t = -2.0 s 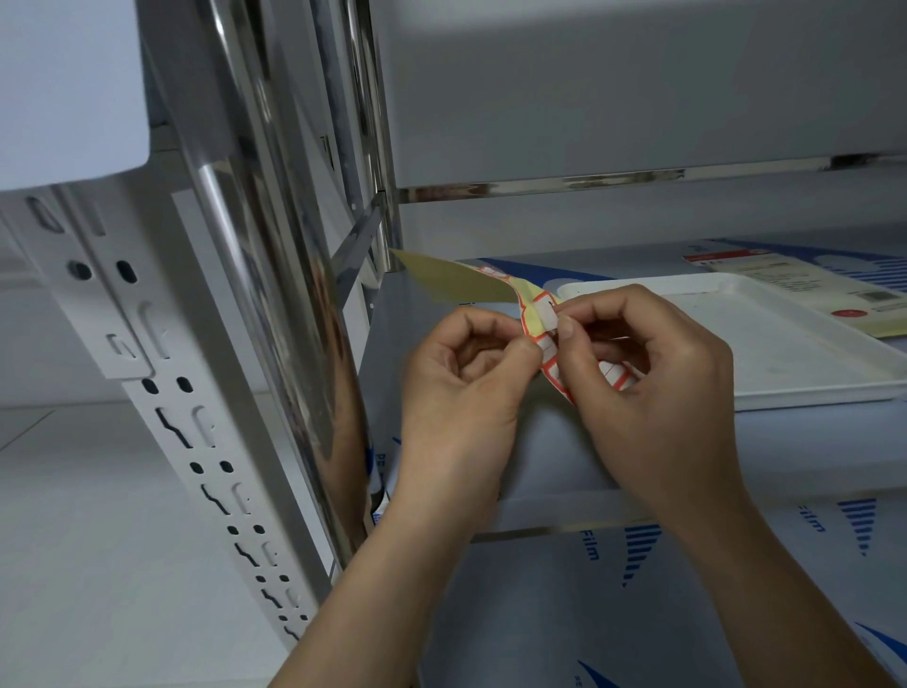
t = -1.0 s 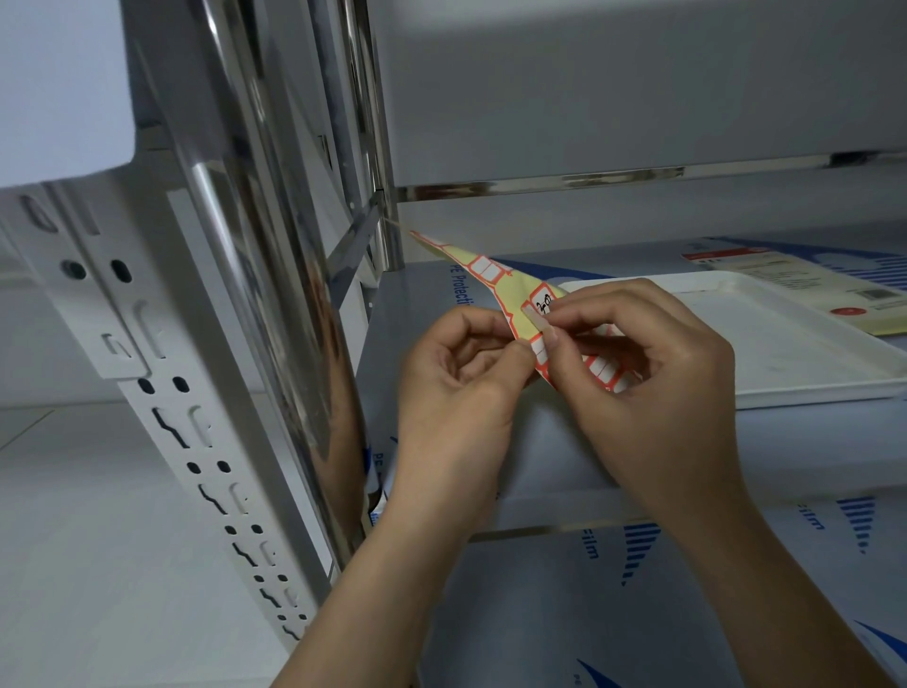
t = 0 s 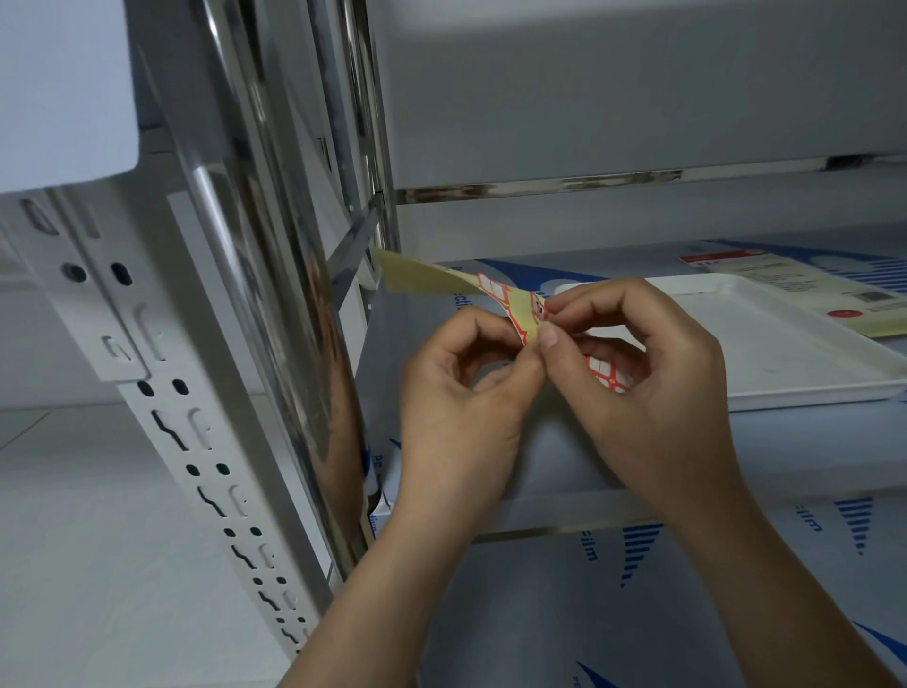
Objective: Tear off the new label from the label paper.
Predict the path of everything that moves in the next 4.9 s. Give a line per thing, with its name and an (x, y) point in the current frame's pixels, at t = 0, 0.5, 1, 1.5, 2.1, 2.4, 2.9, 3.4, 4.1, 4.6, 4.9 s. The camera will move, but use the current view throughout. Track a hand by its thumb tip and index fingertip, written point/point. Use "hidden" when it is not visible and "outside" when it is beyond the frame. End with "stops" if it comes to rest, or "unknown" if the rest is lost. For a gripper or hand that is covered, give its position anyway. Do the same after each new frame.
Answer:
sheet of red-bordered labels: (516, 304) (518, 307) (520, 305) (514, 302) (546, 308) (568, 325) (568, 325) (567, 329) (535, 357) stops
small label marked 3-01: (540, 318) (551, 326) (553, 330) (541, 326) (497, 319) (500, 326) (505, 338) (494, 333) (533, 335) (534, 381) (502, 389)
left hand: (553, 341)/(540, 346) (550, 344)/(544, 344) (545, 343)/(542, 344) (519, 336)/(502, 322) (487, 332)/(486, 328) (508, 319)/(492, 328) (503, 330)/(505, 331) (487, 325)/(492, 330) (525, 330)/(524, 319) (520, 384)/(527, 373) (464, 421)/(461, 337)
right hand: (555, 321)/(559, 318) (566, 318)/(568, 324) (569, 326)/(564, 325) (553, 325)/(551, 323) (610, 275)/(642, 239) (623, 279)/(653, 242) (624, 278)/(656, 247) (619, 282)/(650, 251) (551, 327)/(549, 318) (543, 372)/(543, 366) (527, 392)/(522, 398)

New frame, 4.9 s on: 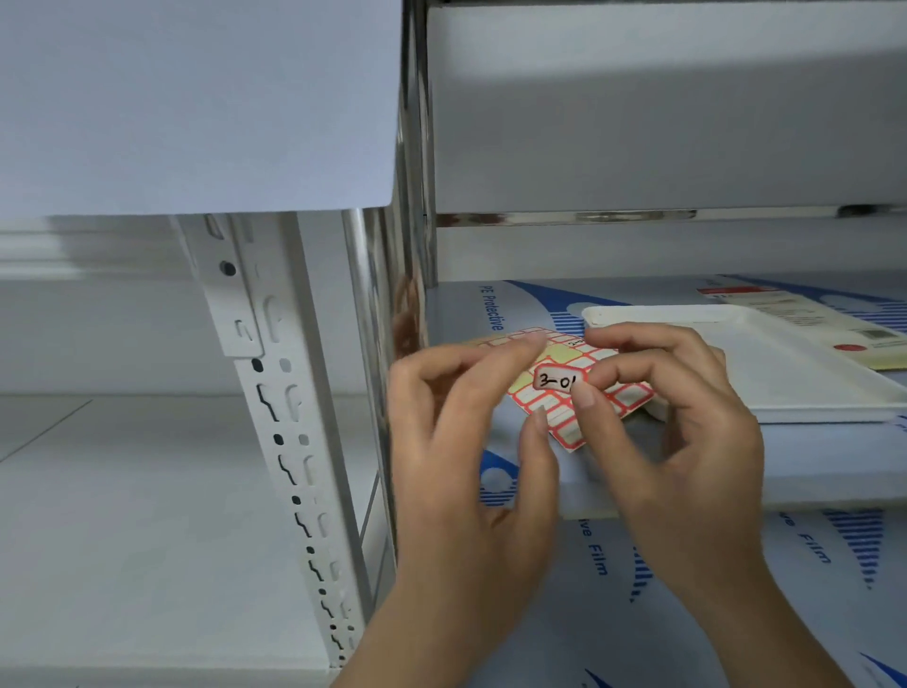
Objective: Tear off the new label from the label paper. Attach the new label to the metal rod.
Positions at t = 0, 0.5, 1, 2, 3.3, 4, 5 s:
small label marked 3-01: (557, 380) (472, 398) (417, 425) (391, 421) (393, 418) stops
left hand: (530, 400)/(539, 332) (450, 411)/(445, 412) (396, 432)/(397, 442) (367, 426)/(371, 430) (369, 420)/(373, 424) (371, 419)/(375, 423) (359, 414)/(372, 377)
right hand: (578, 383)/(573, 388) (501, 401)/(492, 414) (441, 421)/(440, 432) (417, 416)/(412, 420) (418, 416)/(417, 419) (415, 414)/(419, 420) (440, 399)/(435, 351)

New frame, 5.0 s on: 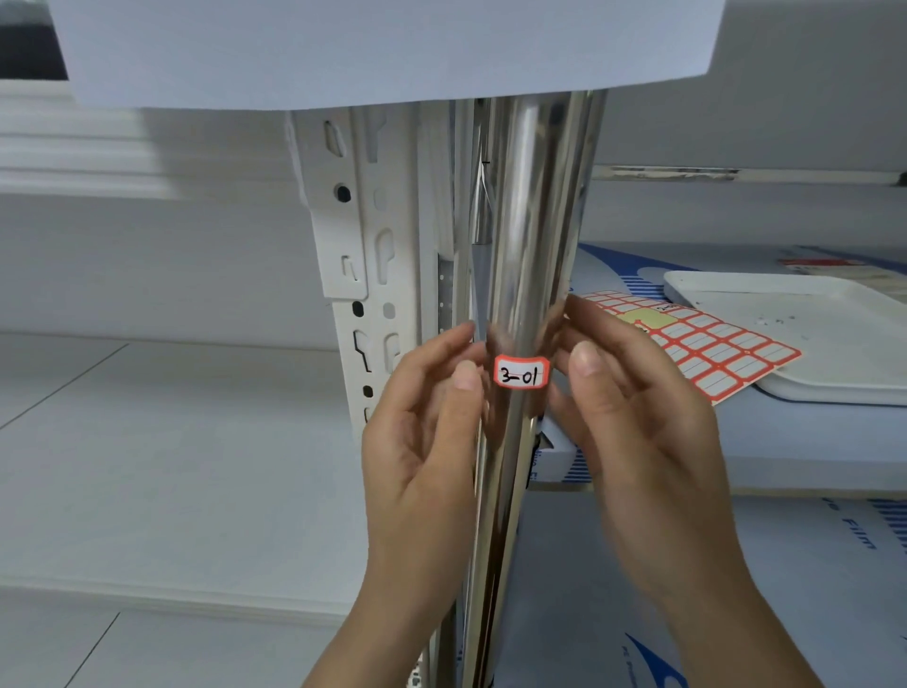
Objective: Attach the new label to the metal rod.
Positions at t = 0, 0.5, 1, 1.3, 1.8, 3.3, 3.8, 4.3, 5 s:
left hand: (481, 367)/(481, 329) (488, 349)/(499, 323) (492, 353)/(509, 330) (488, 350)/(507, 332) (485, 356)/(498, 321) (505, 374)/(488, 320) (482, 344)/(496, 316) (489, 346)/(505, 334) (472, 346)/(500, 329)
right hand: (575, 356)/(555, 303) (554, 348)/(523, 313) (547, 351)/(529, 321) (553, 352)/(530, 322) (577, 344)/(522, 315) (519, 386)/(536, 315) (566, 355)/(521, 315) (558, 348)/(527, 327) (500, 335)/(500, 347)

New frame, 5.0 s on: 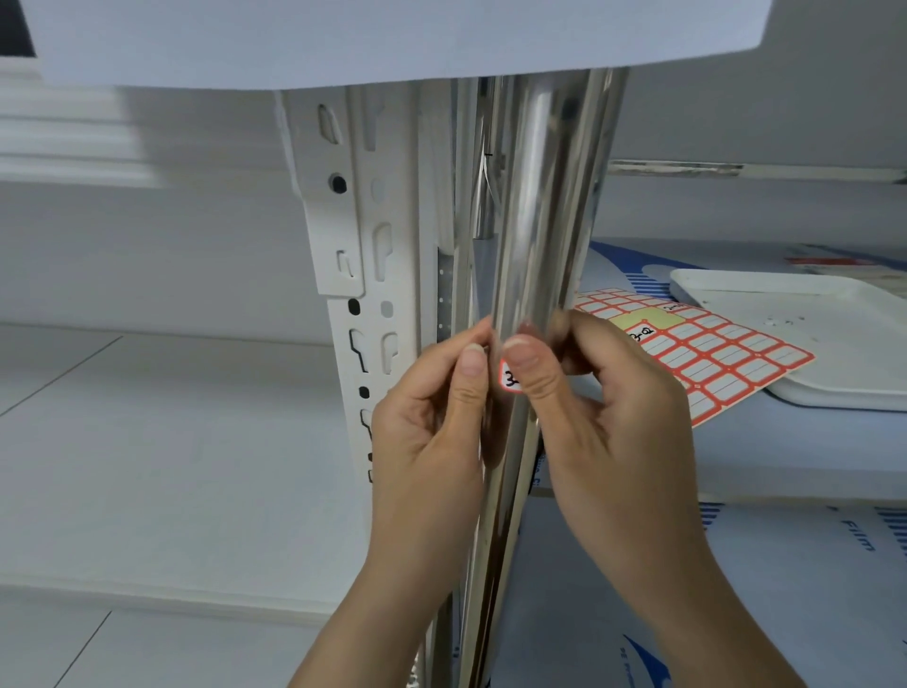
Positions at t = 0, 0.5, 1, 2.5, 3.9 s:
left hand: (473, 347)/(502, 329) (528, 395)/(502, 327) (484, 351)/(497, 315) (503, 348)/(499, 333) (509, 359)/(497, 326)
right hand: (504, 338)/(503, 349) (535, 391)/(535, 322) (542, 342)/(509, 321) (550, 340)/(524, 347) (542, 342)/(504, 341)

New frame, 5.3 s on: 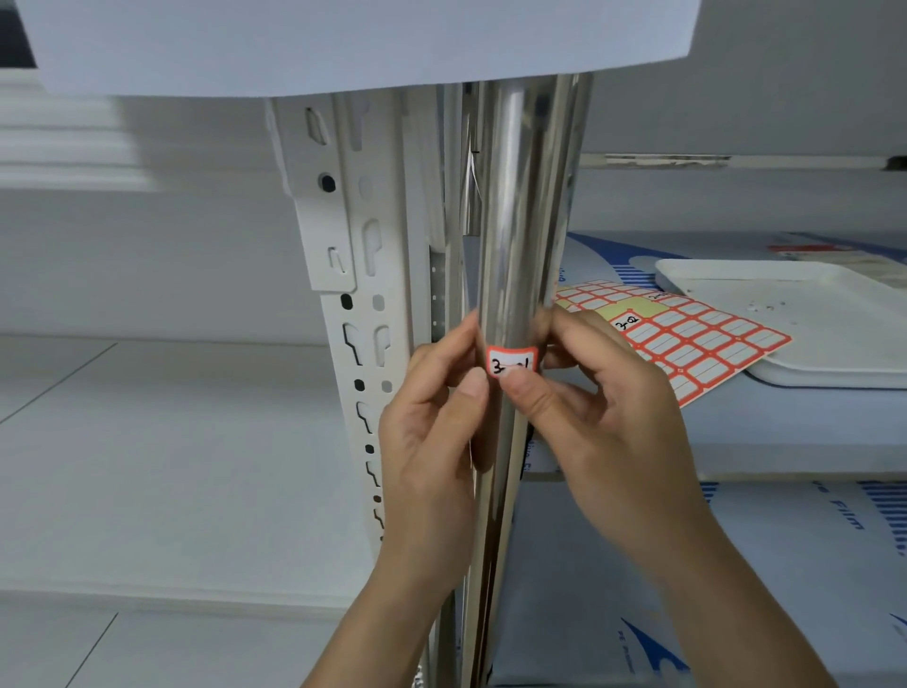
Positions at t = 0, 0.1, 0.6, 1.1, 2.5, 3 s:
sheet of red-bordered labels: (667, 331) (667, 331) (667, 331) (667, 331) (667, 331) (638, 345)
left hand: (478, 379)/(482, 317) (489, 369)/(487, 316) (481, 351)/(490, 318) (486, 349)/(502, 323) (506, 472)/(520, 422) (469, 590)/(495, 552)
right hand: (504, 365)/(489, 326) (512, 354)/(493, 321) (546, 335)/(497, 316) (547, 325)/(498, 323) (615, 406)/(594, 424) (624, 387)/(620, 383)

